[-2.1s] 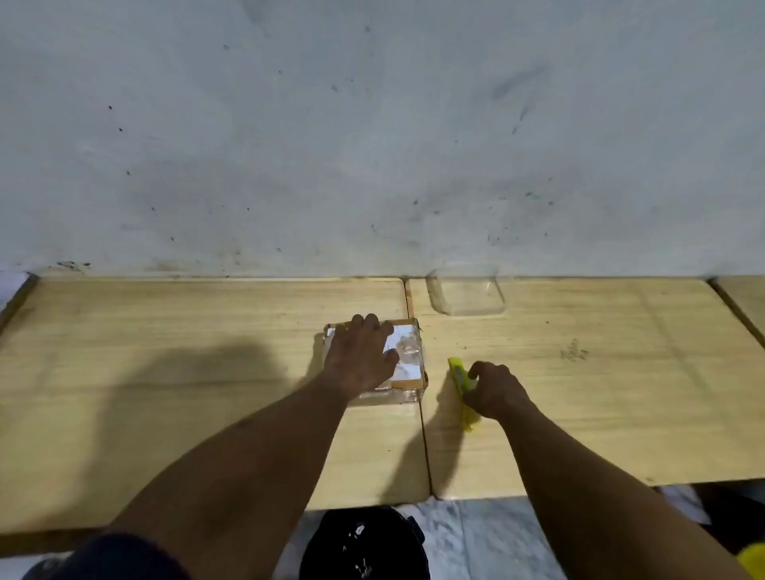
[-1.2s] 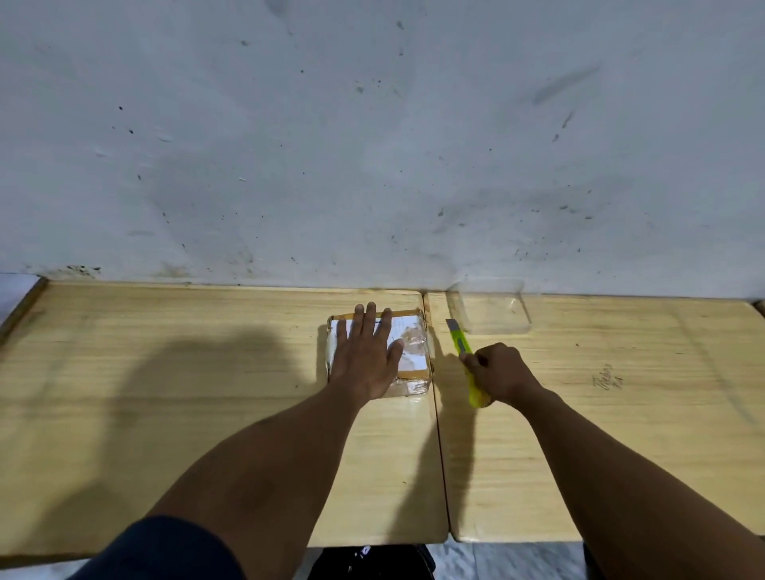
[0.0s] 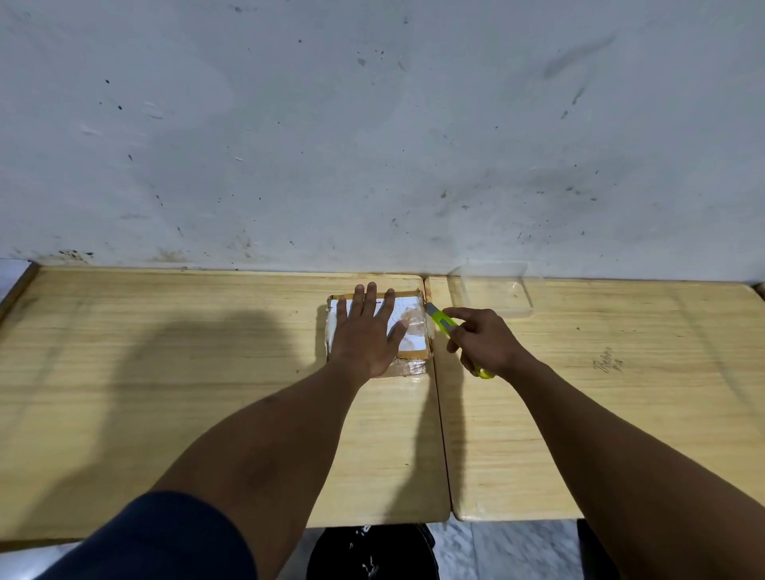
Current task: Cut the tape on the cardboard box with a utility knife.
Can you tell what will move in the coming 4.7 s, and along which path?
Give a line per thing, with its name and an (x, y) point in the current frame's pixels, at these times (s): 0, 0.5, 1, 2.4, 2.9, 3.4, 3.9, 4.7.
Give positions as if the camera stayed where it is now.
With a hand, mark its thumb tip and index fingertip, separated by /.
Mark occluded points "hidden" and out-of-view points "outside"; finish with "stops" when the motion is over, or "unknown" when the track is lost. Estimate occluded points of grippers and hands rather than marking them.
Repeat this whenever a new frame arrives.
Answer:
yellow-green utility knife: (459, 340) (458, 338) (461, 344) (462, 380) (505, 363) (476, 371) (467, 359) (445, 353)
right hand: (451, 324)/(446, 307) (454, 331)/(445, 310) (458, 337)/(445, 316) (463, 378)/(445, 374) (498, 349)/(484, 334) (472, 357)/(464, 339) (463, 346)/(454, 325) (439, 339)/(431, 319)

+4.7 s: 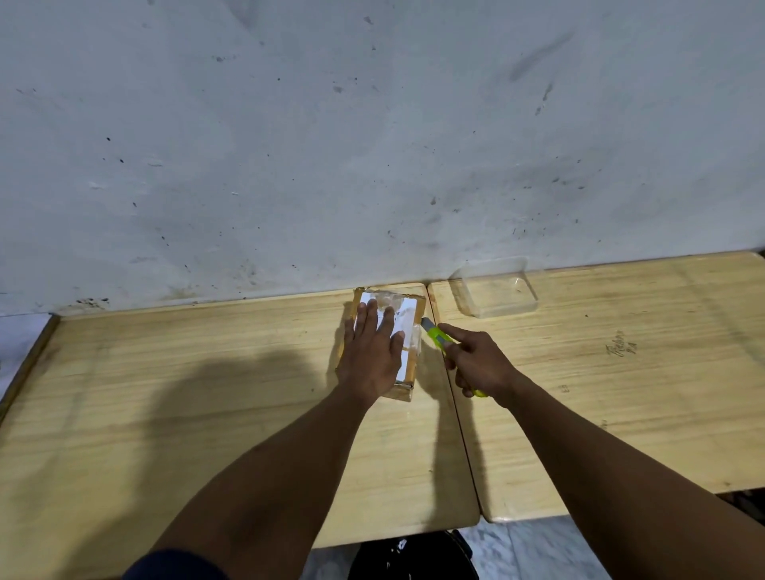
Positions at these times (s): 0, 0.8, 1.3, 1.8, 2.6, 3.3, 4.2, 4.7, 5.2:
yellow-green utility knife: (454, 355) (451, 408) (486, 387) (481, 371) (472, 353) (458, 343) (469, 378) (474, 401) (509, 382)
right hand: (446, 342)/(437, 323) (435, 381)/(426, 363) (480, 373)/(465, 355) (476, 361)/(463, 340) (469, 344)/(457, 315) (457, 344)/(441, 311) (464, 369)/(444, 337) (473, 390)/(447, 354) (491, 358)/(479, 339)

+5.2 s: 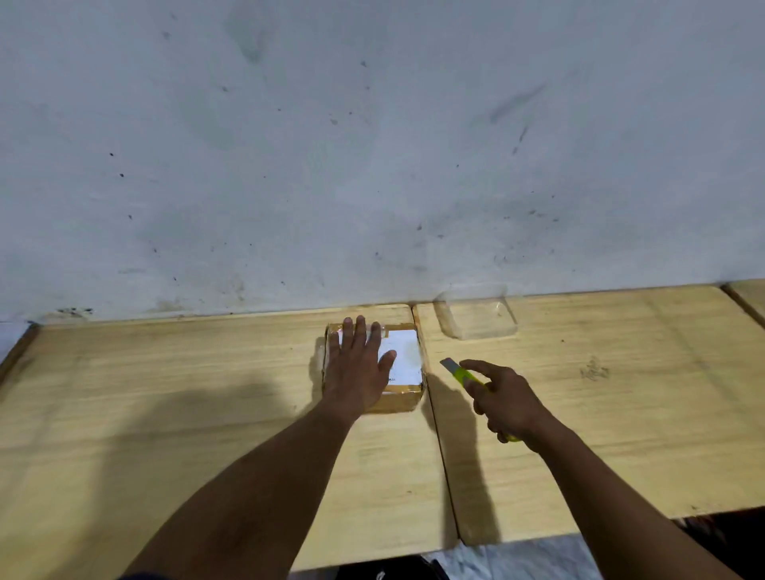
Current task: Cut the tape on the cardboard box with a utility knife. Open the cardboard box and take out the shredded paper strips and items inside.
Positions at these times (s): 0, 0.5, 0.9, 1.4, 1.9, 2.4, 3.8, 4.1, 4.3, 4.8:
cardboard box with white label: (374, 365) (373, 364) (372, 359) (367, 355) (349, 350) (348, 358) (347, 333) stops
yellow-green utility knife: (482, 397) (484, 408) (481, 409) (473, 410) stops
left hand: (388, 349)/(374, 322) (422, 364)/(380, 329) (420, 370)/(381, 328) (409, 381)/(386, 329) (293, 357)/(297, 347) (294, 353)/(309, 356) (299, 311)/(296, 297) (296, 309)/(296, 297) stops
right hand: (470, 379)/(459, 360) (473, 391)/(463, 387) (479, 401)/(481, 397) (414, 341)/(409, 316) (346, 416)/(334, 377) (365, 394)/(377, 335) (363, 318)/(376, 281) (337, 360)/(332, 333) (339, 357)/(332, 330) (331, 359)/(335, 339)

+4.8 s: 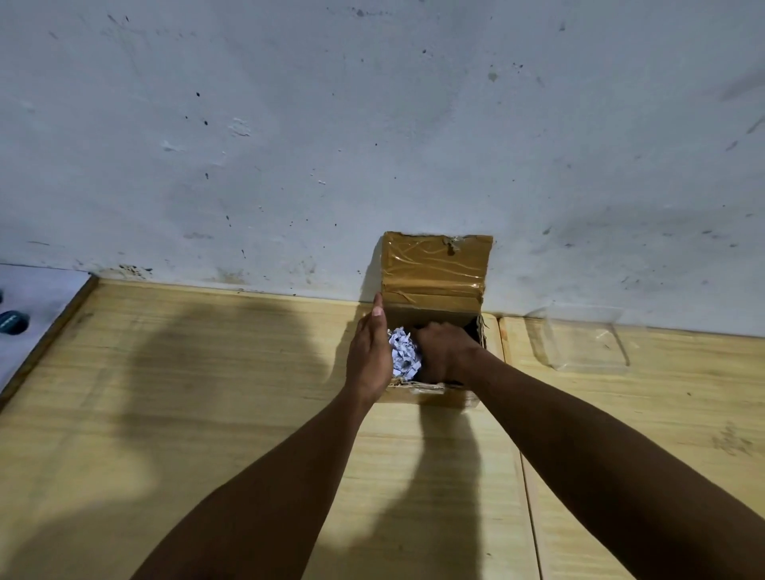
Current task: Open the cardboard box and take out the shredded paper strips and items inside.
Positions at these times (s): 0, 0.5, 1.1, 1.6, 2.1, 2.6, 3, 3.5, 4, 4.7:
cardboard box with white label: (430, 338) (432, 340) (432, 360) stops
shredded white paper strips: (405, 354) (409, 334) (410, 506) (427, 523) (460, 525) (440, 514) (447, 522) (442, 506) (546, 524) (546, 524)
slim brown carton with green tube: hidden hidden hidden (422, 567) (436, 569) (452, 572) (452, 572) (452, 572) (438, 556) (443, 542)
slim brown carton: hidden hidden hidden (406, 489) (429, 488) stops
left hand: (376, 305)/(379, 289) (355, 314)/(364, 306) (357, 496)/(360, 442) (369, 464)/(370, 425) (445, 520)/(438, 471) (383, 485)/(377, 490) (417, 519)/(443, 485) (365, 484)/(378, 465) (383, 460)/(359, 414) (382, 475)/(364, 422)
right hand: (408, 372)/(411, 347) (420, 359)/(420, 316) (430, 530)/(419, 450) (455, 531)/(431, 422) (481, 510)/(485, 476) (513, 502)/(514, 483) (480, 519)/(456, 510) (508, 497)/(501, 488) (440, 549)/(436, 515) (448, 549)/(433, 494)

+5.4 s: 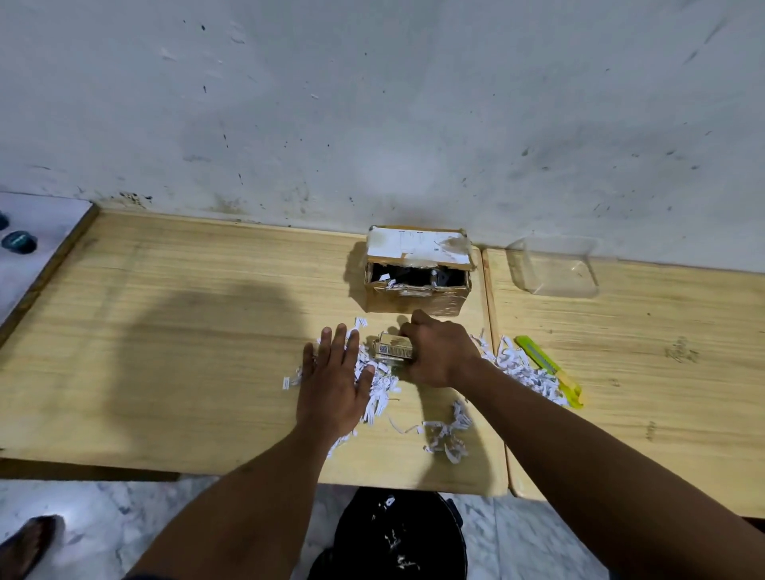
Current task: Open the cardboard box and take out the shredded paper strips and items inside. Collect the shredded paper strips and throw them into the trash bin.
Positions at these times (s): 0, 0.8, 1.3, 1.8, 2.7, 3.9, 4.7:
yellow-green utility knife: (549, 370) (549, 370) (549, 370) (549, 370) (578, 358) stops
shredded white paper strips: (508, 371) (508, 371) (508, 371) (508, 371) (508, 371) (430, 381) (430, 391)
slim brown carton with green tube: (400, 353) (475, 308) (641, 372) (624, 369) (640, 391) stops
slim brown carton: (400, 342) (469, 298) (654, 369) (652, 363) (672, 385) stops
left hand: (367, 366)/(352, 333) (367, 368)/(352, 334) (368, 368)/(352, 335) (368, 367)/(353, 333) (369, 367)/(354, 332) (378, 343)/(356, 317) (375, 459)/(372, 359)
right hand: (393, 366)/(398, 333) (469, 323)/(466, 291) (648, 389)/(659, 373) (611, 378)/(641, 358) (576, 346)/(576, 334) (471, 331)/(465, 319) (462, 449)/(489, 360)

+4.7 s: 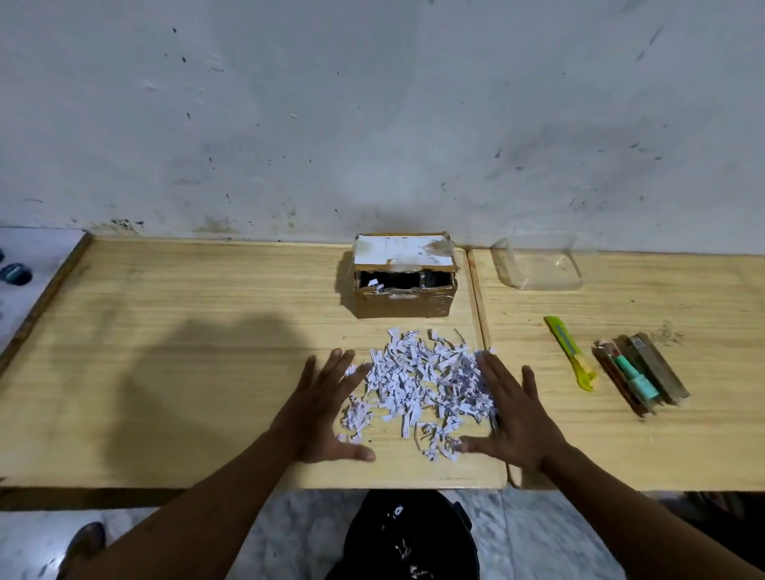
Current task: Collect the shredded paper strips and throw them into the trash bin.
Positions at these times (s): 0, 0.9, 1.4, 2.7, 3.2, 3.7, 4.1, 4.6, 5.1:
shredded white paper strips: (421, 387) (427, 369) (426, 364) (425, 487) outside (438, 572) (435, 562) outside outside
left hand: (374, 461)/(366, 363) (433, 429)/(390, 344) (425, 417)/(415, 319) (428, 491)/(411, 460) outside (445, 548)/(401, 554) (434, 544)/(403, 552) (432, 558)/(415, 563) (405, 351)/(389, 331)
right hand: (459, 445)/(480, 355) (437, 429)/(470, 339) (426, 408)/(430, 326) (434, 483)/(433, 472) outside (433, 574)/(450, 567) (432, 579)/(443, 574) (474, 545)/(466, 539) (451, 381)/(448, 346)

